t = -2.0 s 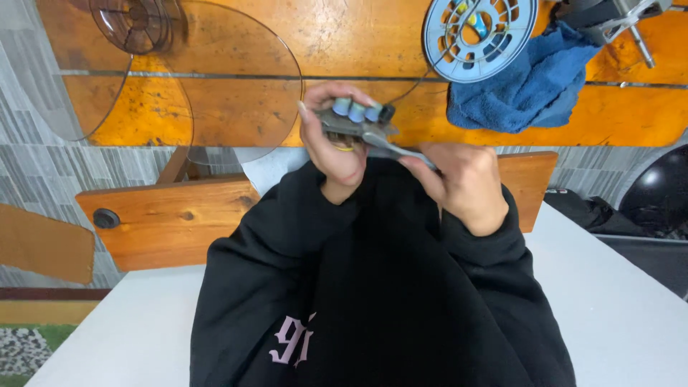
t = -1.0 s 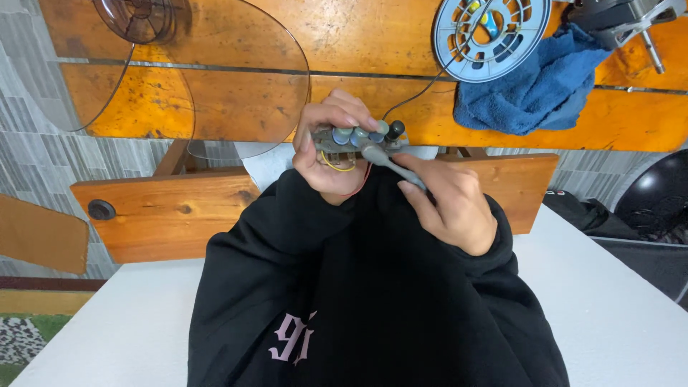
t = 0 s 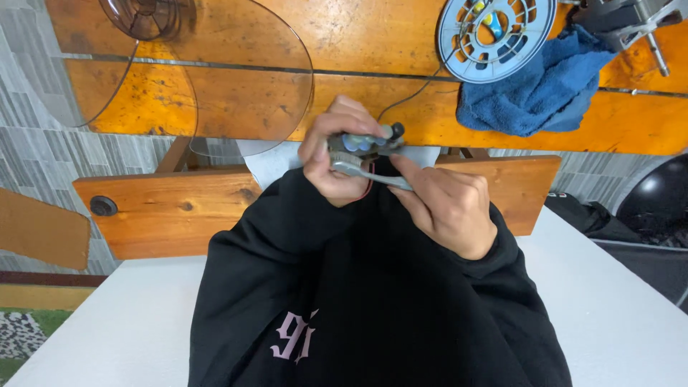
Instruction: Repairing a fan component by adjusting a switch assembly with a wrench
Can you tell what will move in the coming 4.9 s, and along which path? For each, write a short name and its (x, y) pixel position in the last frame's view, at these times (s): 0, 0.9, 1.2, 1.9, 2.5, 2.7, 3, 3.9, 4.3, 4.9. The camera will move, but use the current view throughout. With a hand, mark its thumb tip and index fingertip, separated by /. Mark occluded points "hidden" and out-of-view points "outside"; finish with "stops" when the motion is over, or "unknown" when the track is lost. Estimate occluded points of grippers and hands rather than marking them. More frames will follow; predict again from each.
push-button fan switch assembly: (363, 144) (357, 138) (357, 136) (366, 139) (349, 130) (355, 122) (345, 122) (348, 99) (358, 100) (366, 91)
gray toothbrush: (380, 177) (388, 164) (389, 161) (382, 162) (405, 161) (414, 163) (389, 145) (393, 127) (397, 123) (395, 113)
left hand: (315, 150)/(366, 137) (312, 136)/(363, 123) (316, 133)/(364, 127) (315, 132)/(364, 125) (303, 118)/(349, 117) (297, 104)/(345, 99) (298, 100)/(339, 105) (296, 68)/(333, 78) (316, 67)/(350, 71) (302, 58)/(348, 59)
right hand: (398, 185)/(395, 160) (402, 172)/(402, 151) (400, 175)/(402, 156) (398, 179)/(401, 162) (416, 173)/(417, 160) (418, 173)/(417, 156) (405, 162)/(403, 141) (405, 149)/(403, 128) (405, 142)/(407, 129) (400, 135)/(400, 107)

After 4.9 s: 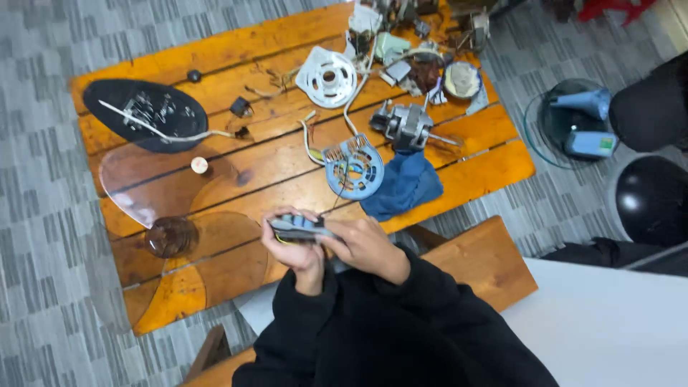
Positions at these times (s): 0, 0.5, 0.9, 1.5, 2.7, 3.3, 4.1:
gray toothbrush: (313, 229) (309, 233) (322, 221) (330, 231) (329, 229) (326, 233) (315, 236)
left hand: (252, 225)/(277, 215) (251, 220)/(272, 213) (268, 218)/(282, 202) (249, 204)/(271, 207) (256, 227)/(280, 215) (266, 239)/(283, 217) (251, 222)/(267, 207)
right hand: (321, 239)/(315, 225) (321, 242)/(314, 221) (325, 230)/(320, 224) (335, 239)/(326, 225) (330, 237)/(322, 221) (324, 241)/(318, 238) (327, 242)/(324, 233)

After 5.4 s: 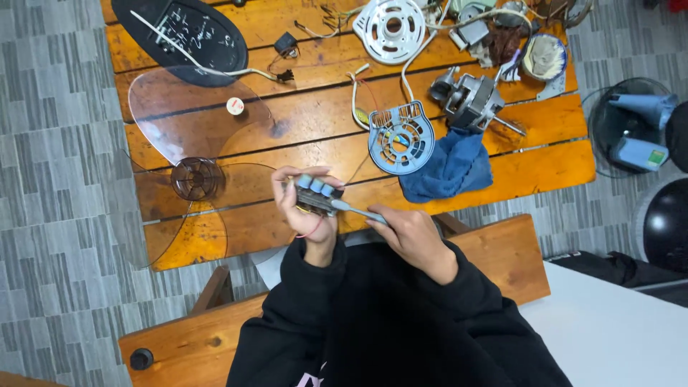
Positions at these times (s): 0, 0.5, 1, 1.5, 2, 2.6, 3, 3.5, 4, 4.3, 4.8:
push-button fan switch assembly: (316, 195) (345, 202) (347, 166) (336, 181) (333, 178) (339, 178) (340, 173) (338, 175) (338, 182) (339, 178) (338, 175)
gray toothbrush: (361, 212) (393, 192) (369, 186) (398, 192) (363, 193) (372, 200) (376, 190) (364, 196) (360, 210) (364, 202) (363, 203)
left hand: (291, 186)/(295, 177) (317, 179)/(320, 175) (337, 189)/(329, 163) (312, 170)/(327, 149) (325, 183)/(332, 169) (342, 184)/(346, 163) (326, 181)/(339, 158) (328, 180)/(342, 161) (332, 184)/(345, 162) (327, 185)/(341, 163) (323, 188)/(340, 162)
right hand: (370, 221)/(366, 210) (367, 217)/(370, 197) (354, 192)/(362, 183) (382, 198)/(389, 176) (372, 200)/(368, 186) (380, 204)/(379, 200) (376, 199)/(378, 204) (373, 203)/(374, 200) (375, 211)/(376, 204) (371, 210)/(372, 203) (369, 214)/(374, 215)

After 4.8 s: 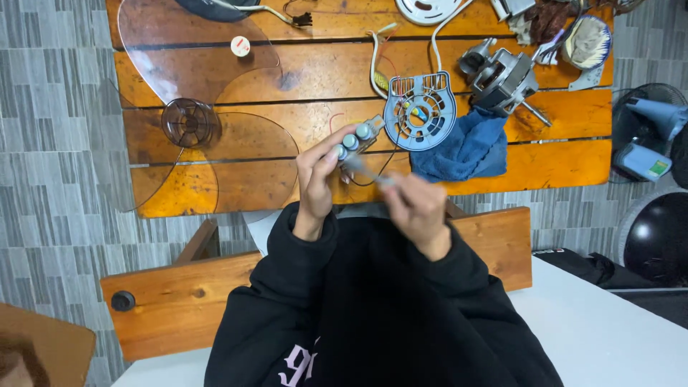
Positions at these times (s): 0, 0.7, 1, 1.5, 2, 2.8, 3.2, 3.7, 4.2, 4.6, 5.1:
push-button fan switch assembly: (354, 141) (355, 147) (353, 147) (357, 146) (357, 149) (354, 150) (348, 149) (341, 144) (337, 157) (343, 158) (337, 154)
gray toothbrush: (374, 175) (388, 173) (382, 175) (392, 163) (381, 170) (394, 156) (393, 170) (365, 177) (366, 176) (368, 174) (362, 170)
left hand: (336, 153)/(357, 127) (340, 161)/(349, 119) (355, 160)/(348, 137) (351, 150)/(354, 142) (345, 144)/(358, 141) (343, 143)/(359, 140) (335, 136)/(356, 139) (333, 155)/(335, 126) (340, 162)/(330, 135) stops
right hand: (379, 188)/(383, 189) (394, 181)/(390, 174) (393, 183)/(393, 176) (398, 172)/(398, 168) (397, 176)/(398, 176) (399, 171)/(402, 171) (403, 173)/(398, 166) (368, 183)/(368, 185) (367, 177)/(361, 178) (369, 179)/(367, 165) (372, 183)/(373, 163)

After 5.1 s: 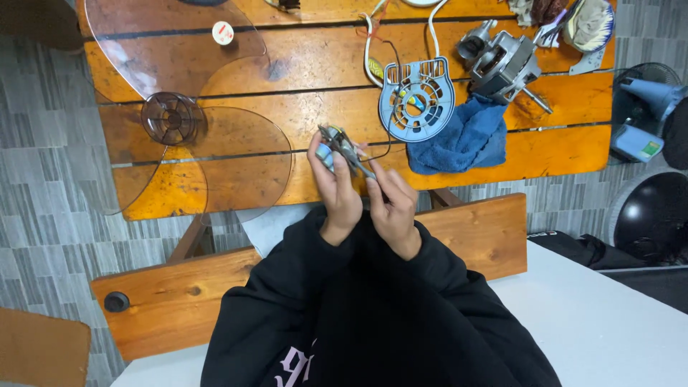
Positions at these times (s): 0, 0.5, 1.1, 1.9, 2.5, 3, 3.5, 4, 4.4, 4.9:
push-button fan switch assembly: (332, 148) (331, 148) (340, 155) (335, 158) (335, 165) (337, 168) (329, 164) (332, 167) (351, 181) (363, 178)
gray toothbrush: (359, 164) (358, 174) (366, 167) (376, 169) (367, 178) (371, 180) (367, 184) (374, 190) (384, 194) (395, 198)
left hand: (336, 159)/(322, 133) (332, 161)/(319, 134) (342, 161)/(324, 137) (327, 161)/(318, 134) (322, 165)/(326, 140) (326, 169)/(333, 145) (320, 163)/(332, 139) (337, 177)/(339, 150) (369, 190)/(365, 159) (384, 188)/(374, 165)
right hand: (370, 178)/(370, 156) (366, 182)/(361, 163) (370, 177)/(369, 159) (386, 179)/(366, 171) (378, 188)/(361, 179) (382, 189)/(366, 179) (376, 190)/(364, 179) (381, 197)/(371, 182) (396, 202)/(373, 207) (401, 195)/(389, 235)

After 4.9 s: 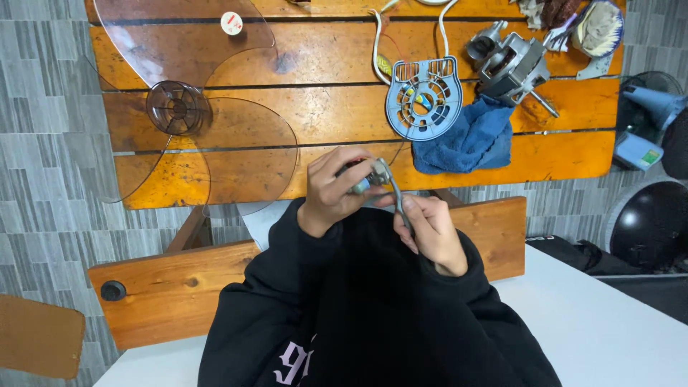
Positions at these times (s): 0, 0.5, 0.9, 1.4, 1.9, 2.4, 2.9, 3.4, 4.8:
push-button fan switch assembly: (367, 175) (365, 175) (363, 161) (371, 164) (371, 164) (369, 161) (366, 161) (356, 153) (327, 141)
gray toothbrush: (398, 197) (396, 199) (399, 183) (404, 178) (419, 174) (406, 176) (428, 170) (400, 169) (414, 156)
left hand: (387, 186)/(379, 163) (383, 182)/(376, 154) (378, 164)/(372, 135) (378, 166)/(375, 135) (373, 166)/(373, 134) (375, 168)/(371, 133) (378, 161)/(367, 131) (335, 144)/(369, 112) (301, 130)/(326, 106)
right hand: (404, 194)/(391, 233) (406, 199)/(381, 208) (402, 190)/(396, 177) (403, 187)/(400, 172) (420, 180)/(414, 167) (414, 183)/(406, 170) (432, 178)/(423, 167) (404, 180)/(403, 162) (414, 173)/(405, 163)

